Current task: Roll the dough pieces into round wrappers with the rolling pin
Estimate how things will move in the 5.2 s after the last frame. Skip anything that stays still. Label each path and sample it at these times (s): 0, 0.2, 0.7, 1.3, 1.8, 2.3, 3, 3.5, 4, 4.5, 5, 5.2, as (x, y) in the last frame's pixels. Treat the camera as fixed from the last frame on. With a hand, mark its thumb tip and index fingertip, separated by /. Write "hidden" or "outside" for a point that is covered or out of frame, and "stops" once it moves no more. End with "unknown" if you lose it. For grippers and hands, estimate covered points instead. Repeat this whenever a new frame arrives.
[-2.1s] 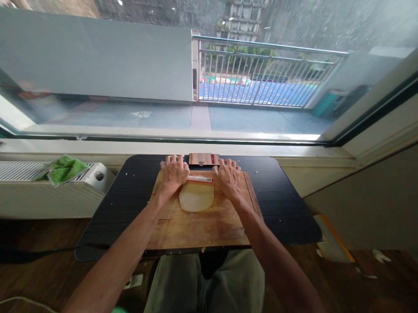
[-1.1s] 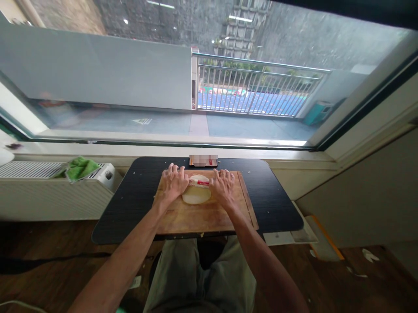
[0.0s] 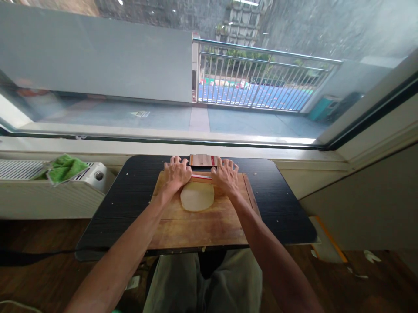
wooden rolling pin with red label: (200, 177) (200, 181) (197, 192) (198, 204) (198, 208) (198, 213) (198, 203) (199, 194) (199, 200) (197, 207) (199, 201) (199, 196)
left hand: (187, 166)/(187, 164) (185, 171)/(187, 166) (185, 186)/(184, 178) (183, 200)/(183, 188) (183, 206)/(183, 192) (183, 208)/(181, 189) (184, 185)/(182, 171) (185, 176)/(181, 165) (183, 192)/(180, 178) (182, 200)/(178, 184) (185, 187)/(183, 173) (185, 184)/(183, 170)
right hand: (215, 167)/(217, 156) (215, 174)/(217, 160) (216, 184)/(218, 173) (217, 200)/(217, 186) (219, 209)/(217, 191) (216, 205)/(215, 193) (213, 184)/(215, 172) (214, 175)/(214, 166) (215, 188)/(216, 171) (217, 197)/(218, 179) (217, 183)/(218, 168) (216, 176)/(216, 166)

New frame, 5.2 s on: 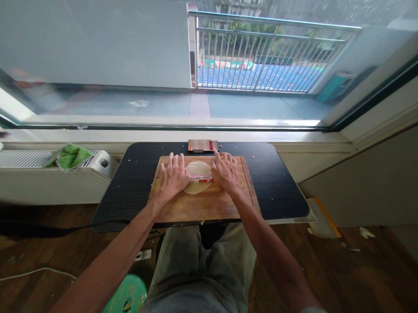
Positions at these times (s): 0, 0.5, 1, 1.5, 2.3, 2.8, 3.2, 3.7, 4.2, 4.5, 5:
wooden rolling pin with red label: (199, 178) (200, 186) (200, 182) (199, 176) (199, 181) (199, 185) (194, 189) (198, 182) (198, 184) (199, 180) (199, 172)
left hand: (185, 168)/(182, 155) (187, 180)/(185, 167) (187, 175)/(186, 163) (186, 166)/(185, 158) (187, 173)/(186, 168) (193, 177)/(194, 165) (192, 175)/(199, 171) (190, 163)/(193, 163) (180, 173)/(183, 169) (180, 166)/(182, 162) (179, 152)/(183, 151)
right hand: (215, 160)/(215, 150) (217, 172)/(216, 156) (213, 161)/(215, 148) (210, 149)/(210, 141) (220, 179)/(217, 175) (219, 182)/(216, 176) (216, 186)/(212, 180) (210, 183)/(208, 179) (218, 174)/(218, 173) (220, 169)/(219, 165) (220, 157)/(219, 158)

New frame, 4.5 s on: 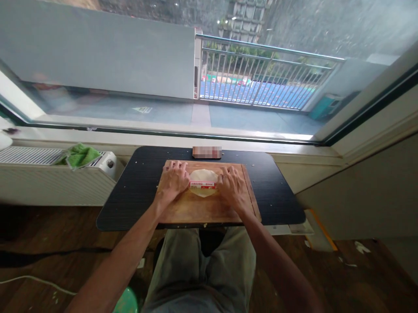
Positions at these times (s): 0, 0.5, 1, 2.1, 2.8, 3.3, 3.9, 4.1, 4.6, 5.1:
wooden rolling pin with red label: (201, 185) (201, 177) (201, 180) (202, 174) (202, 182) (202, 176) (203, 172) (203, 173) (203, 173) (204, 169)
left hand: (184, 171)/(186, 167) (184, 157)/(187, 156) (188, 162)/(185, 166) (192, 151)/(189, 160) (194, 169)/(190, 175) (194, 162)/(189, 169) (193, 156)/(190, 162) (194, 162)/(190, 167) (195, 162)/(190, 168) (195, 154)/(190, 159)
right hand: (222, 175)/(221, 172) (222, 164)/(221, 165) (220, 167)/(219, 173) (220, 161)/(220, 167) (219, 173)/(219, 178) (220, 167)/(220, 174) (219, 160)/(220, 167) (219, 165)/(219, 171) (218, 165)/(219, 171) (219, 158)/(219, 163)

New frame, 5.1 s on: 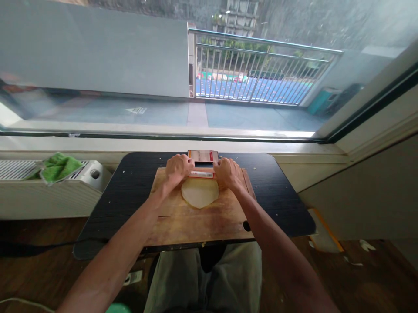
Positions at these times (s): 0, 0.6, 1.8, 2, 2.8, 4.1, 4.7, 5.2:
wooden rolling pin with red label: (201, 175) (200, 178) (201, 169) (201, 169) (202, 169) (202, 169) (202, 180) (200, 187)
left hand: (190, 159)/(185, 164) (191, 164)/(186, 169) (191, 155)/(190, 160) (192, 154)/(190, 158) (193, 153)/(190, 157) (194, 155)/(191, 159) (198, 172)/(193, 177) (195, 177)/(195, 172)
right hand: (217, 162)/(217, 167) (216, 166)/(217, 171) (216, 157)/(217, 162) (216, 156)/(216, 160) (216, 155)/(216, 159) (215, 156)/(215, 160) (216, 171)/(216, 175) (215, 178)/(215, 181)

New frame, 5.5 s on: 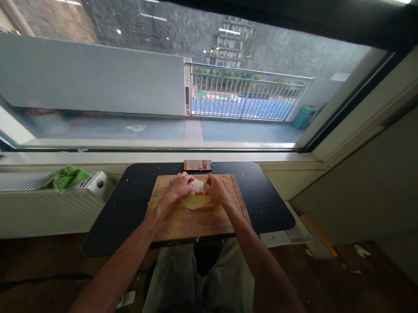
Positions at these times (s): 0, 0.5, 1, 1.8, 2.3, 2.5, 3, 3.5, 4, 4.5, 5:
right hand: (208, 183)/(208, 183) (208, 183)/(206, 184) (206, 183)/(204, 182) (202, 182)/(201, 181) (202, 181)/(200, 178) (201, 181)/(199, 179) (201, 181)/(196, 178) (198, 182)/(196, 179) stops

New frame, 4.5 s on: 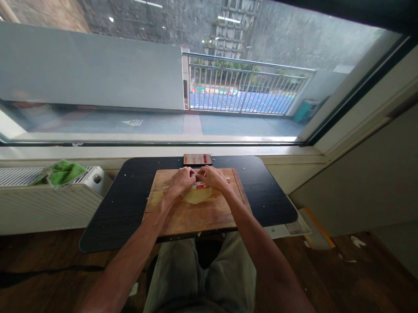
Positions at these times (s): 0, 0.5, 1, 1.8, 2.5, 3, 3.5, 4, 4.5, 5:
wooden rolling pin with red label: (197, 186) (197, 186) (197, 186) (197, 186) (197, 186) (197, 185) (196, 176) (197, 172) (196, 177) (196, 177)
left hand: (195, 174)/(195, 176) (194, 176)/(194, 177) (193, 176)/(193, 176) (192, 173)/(192, 174) (188, 172)/(189, 174) (179, 176)/(178, 176) (180, 164)/(180, 164) (181, 159)/(180, 161) (181, 170)/(180, 173) (181, 168)/(181, 171)
right hand: (195, 175)/(196, 176) (196, 174)/(198, 176) (200, 175)/(199, 174) (200, 175)/(195, 174) (206, 173)/(203, 165) (210, 174)/(210, 167) (212, 159)/(211, 161) (210, 153)/(210, 154) (212, 165)/(212, 161) (211, 164)/(213, 162)

